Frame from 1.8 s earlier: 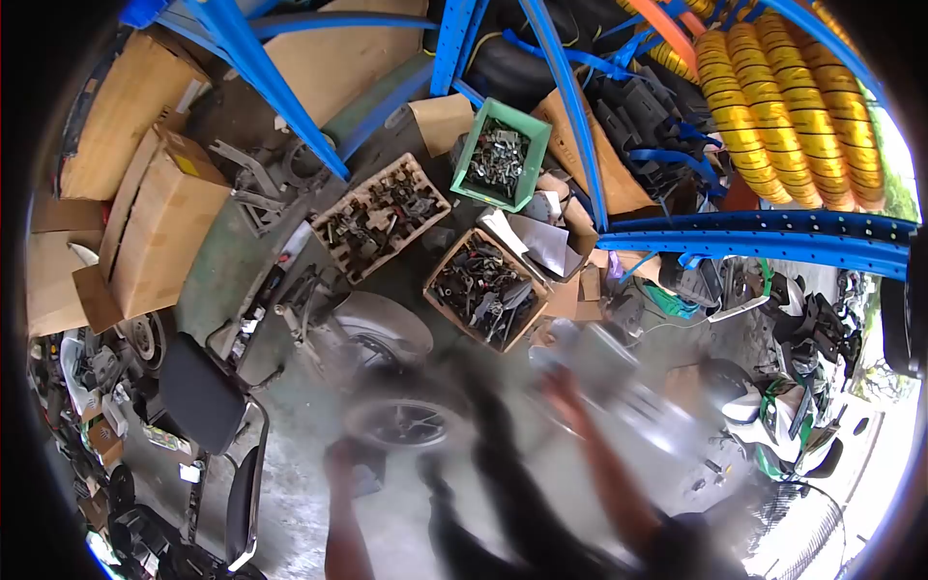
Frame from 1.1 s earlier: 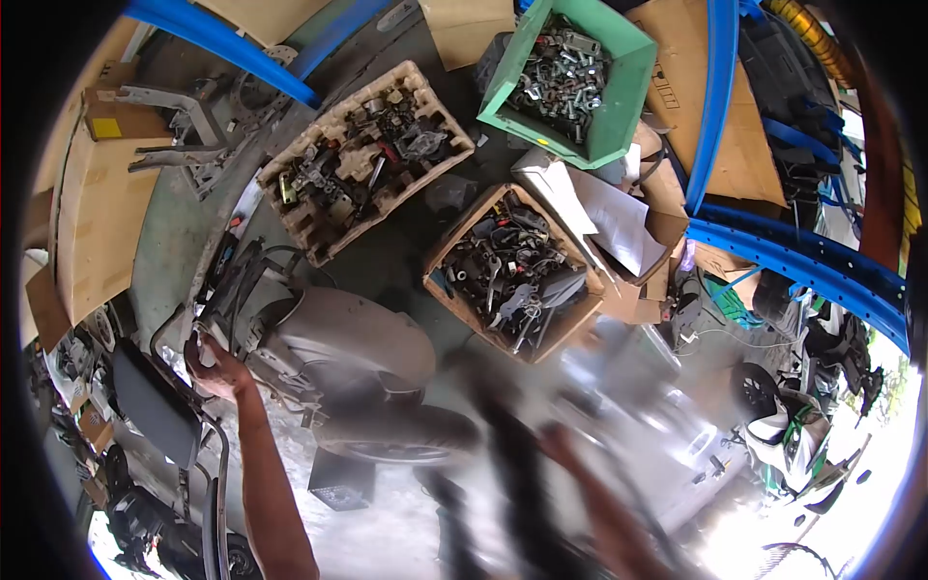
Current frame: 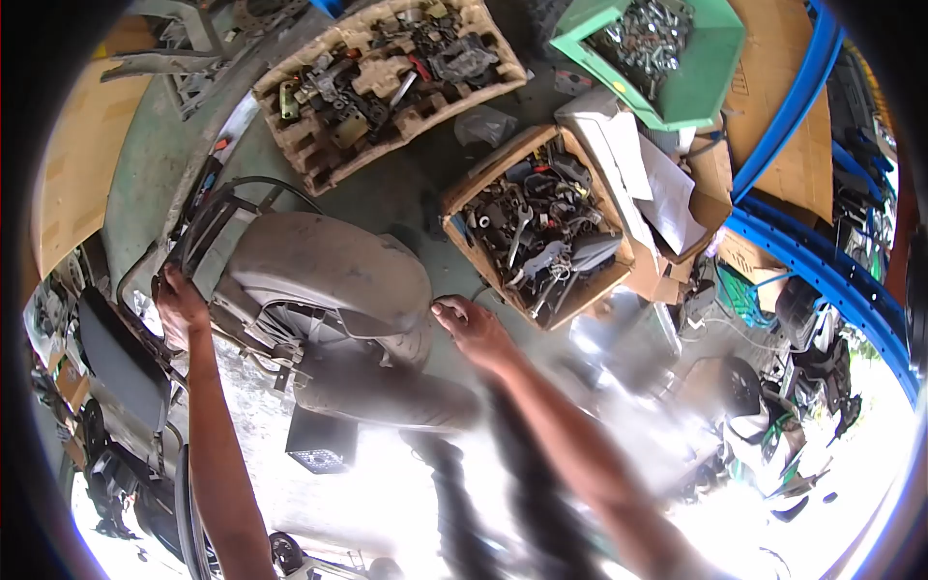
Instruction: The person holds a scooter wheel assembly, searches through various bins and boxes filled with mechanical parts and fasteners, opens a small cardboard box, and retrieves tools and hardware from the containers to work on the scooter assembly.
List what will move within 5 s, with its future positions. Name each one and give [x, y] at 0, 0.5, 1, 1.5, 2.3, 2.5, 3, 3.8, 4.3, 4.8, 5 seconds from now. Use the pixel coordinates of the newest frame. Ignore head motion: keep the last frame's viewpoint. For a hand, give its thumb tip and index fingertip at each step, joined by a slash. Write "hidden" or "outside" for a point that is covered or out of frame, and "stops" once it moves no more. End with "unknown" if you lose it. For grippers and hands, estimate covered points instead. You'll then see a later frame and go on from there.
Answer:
small metal spacer: hidden hidden hidden hidden hidden [507, 265] [527, 301] [461, 302] [492, 290] [521, 279] [536, 271]
left hand: [165, 265]/[171, 261] [162, 267]/[170, 269] [270, 346]/[232, 338] [357, 357]/[341, 353] [375, 356]/[351, 355] [377, 356]/[351, 358] [368, 358]/[344, 355] [472, 372]/[469, 354] [485, 385]/[483, 357] [488, 379]/[490, 356] [478, 384]/[480, 371]
right hand: [435, 312]/[442, 303] [525, 324]/[526, 323] [554, 291]/[570, 297] [517, 269]/[522, 258] [497, 244]/[495, 239] [510, 264]/[507, 255] [529, 308]/[526, 300] [467, 312]/[465, 301] [474, 333]/[469, 323] [523, 286]/[524, 279] [538, 275]/[541, 268]

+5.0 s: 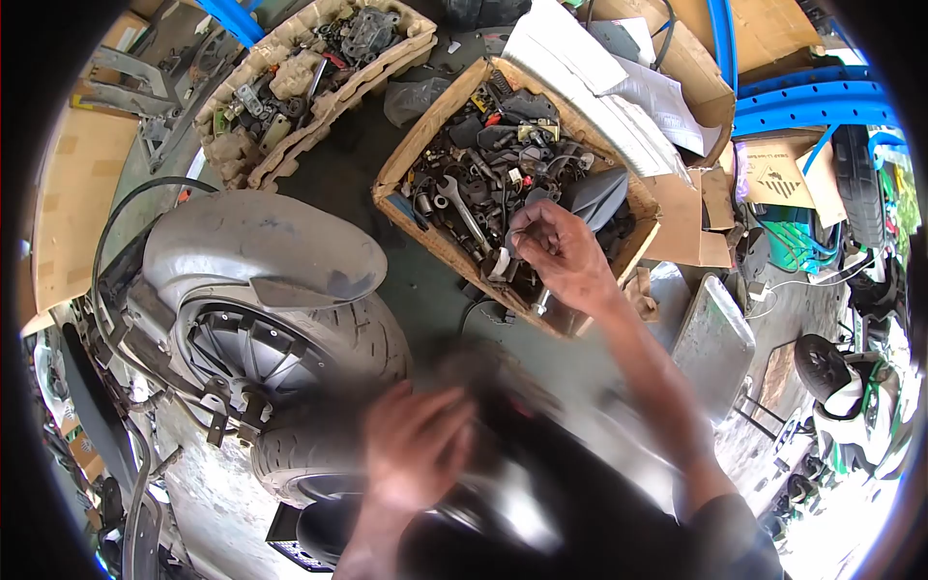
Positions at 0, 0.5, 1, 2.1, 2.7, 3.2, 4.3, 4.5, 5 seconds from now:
molded pulp tray of parts: [309, 87] [309, 87] [309, 87] [309, 87] [299, 73] [323, 107] [334, 114] stops
small metal spacer: [516, 235] [510, 229] [445, 198] hidden hidden hidden hidden hidden hidden
brass-colored metal plate: [274, 132] [274, 132] [274, 132] [274, 132] [274, 132] [274, 132] [274, 132] [274, 132] [282, 151]
left hand: [455, 432]/[450, 406] [226, 429]/[198, 421] [228, 427]/[215, 410] [220, 431]/[207, 415] [208, 427]/[211, 413] [206, 424]/[213, 406] [212, 423]/[215, 407] stops
right hand: [521, 240]/[522, 229] [517, 237]/[515, 221] [452, 207]/[450, 194] [406, 185]/[405, 165] [317, 139]/[307, 118] [355, 161]/[352, 153] [329, 68]/[317, 40] [312, 137]/[275, 117] [306, 131]/[288, 121]

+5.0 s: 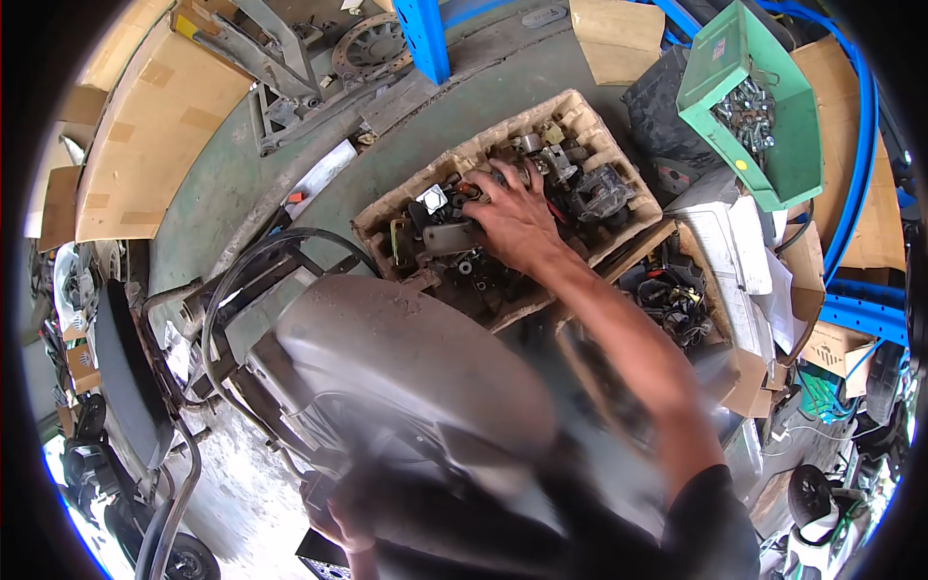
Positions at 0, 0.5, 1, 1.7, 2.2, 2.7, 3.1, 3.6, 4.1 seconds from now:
dark grey brake caliper: [600, 193] [600, 193] [600, 193] [600, 193] [600, 193] [600, 193] [600, 193] [598, 197] [499, 262]
brass-colored metal plate: [451, 236] [454, 210] stops
right hand: [488, 231]/[471, 211] [483, 212]/[463, 168] [508, 294]/[520, 274] [497, 316]/[492, 293] [489, 323]/[476, 282] [494, 323]/[462, 300] [503, 324]/[478, 289] [584, 225]/[600, 172] [500, 297]/[508, 230]

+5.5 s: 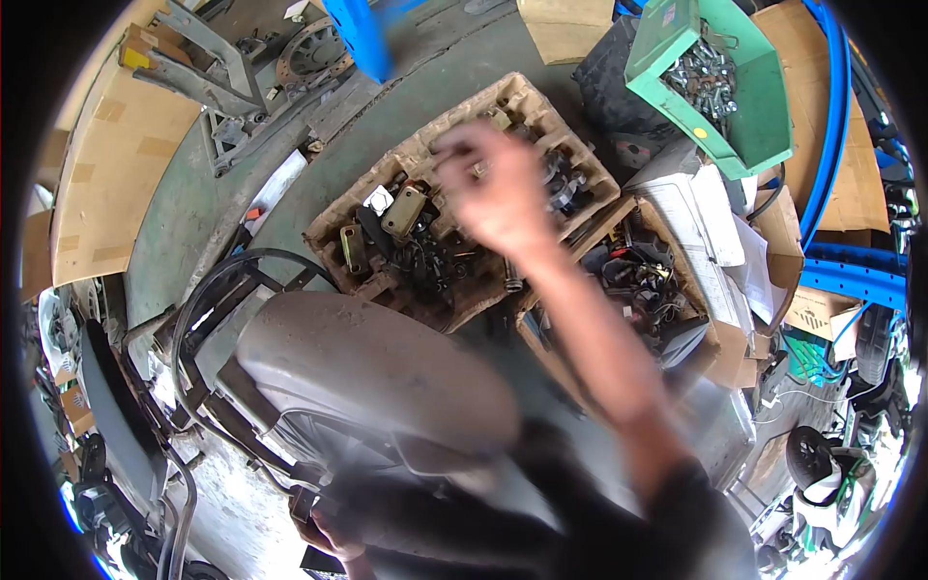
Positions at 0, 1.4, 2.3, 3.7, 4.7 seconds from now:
right hand: [449, 165]/[449, 150] [425, 286]/[428, 269] [389, 267]/[385, 253] [375, 217]/[380, 209] [402, 276]/[391, 252]

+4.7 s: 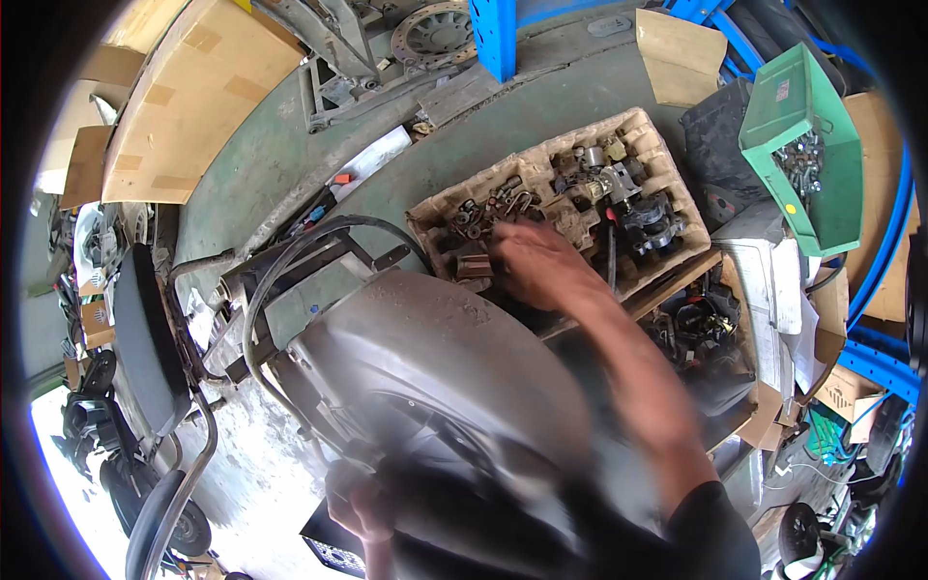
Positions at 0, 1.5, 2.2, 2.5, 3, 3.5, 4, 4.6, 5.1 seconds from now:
dark grey rear-view mirror: hidden hidden [739, 392] [739, 392] [725, 394] [652, 358] stops
left hand: [359, 491]/[357, 467] [354, 492]/[352, 468] [352, 487]/[325, 469] [344, 485]/[336, 464] stops
right hand: [507, 279]/[500, 253] [538, 326]/[540, 289] [714, 338]/[724, 327] [703, 407]/[723, 393] [700, 428]/[731, 417] [633, 416]/[691, 377] [701, 421]/[728, 408] [688, 419]/[716, 403] [723, 401]/[731, 389]

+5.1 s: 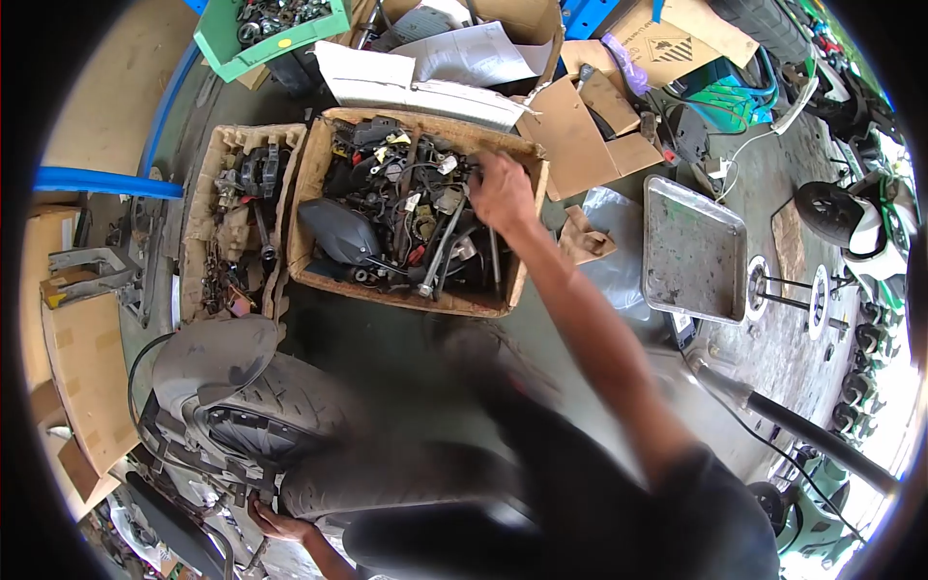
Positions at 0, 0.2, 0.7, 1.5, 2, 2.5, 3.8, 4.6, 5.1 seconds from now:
long steel axle rod: [494, 257] [494, 257] [494, 257] [467, 241] [364, 139] [404, 150] stops
right hand: [473, 182]/[476, 164] [474, 163]/[471, 160] [479, 174]/[469, 162] [480, 238]/[469, 214] [388, 157]/[383, 124] [501, 257]/[502, 240] [426, 337]/[420, 301] [424, 319]/[435, 289] [440, 317]/[433, 286]

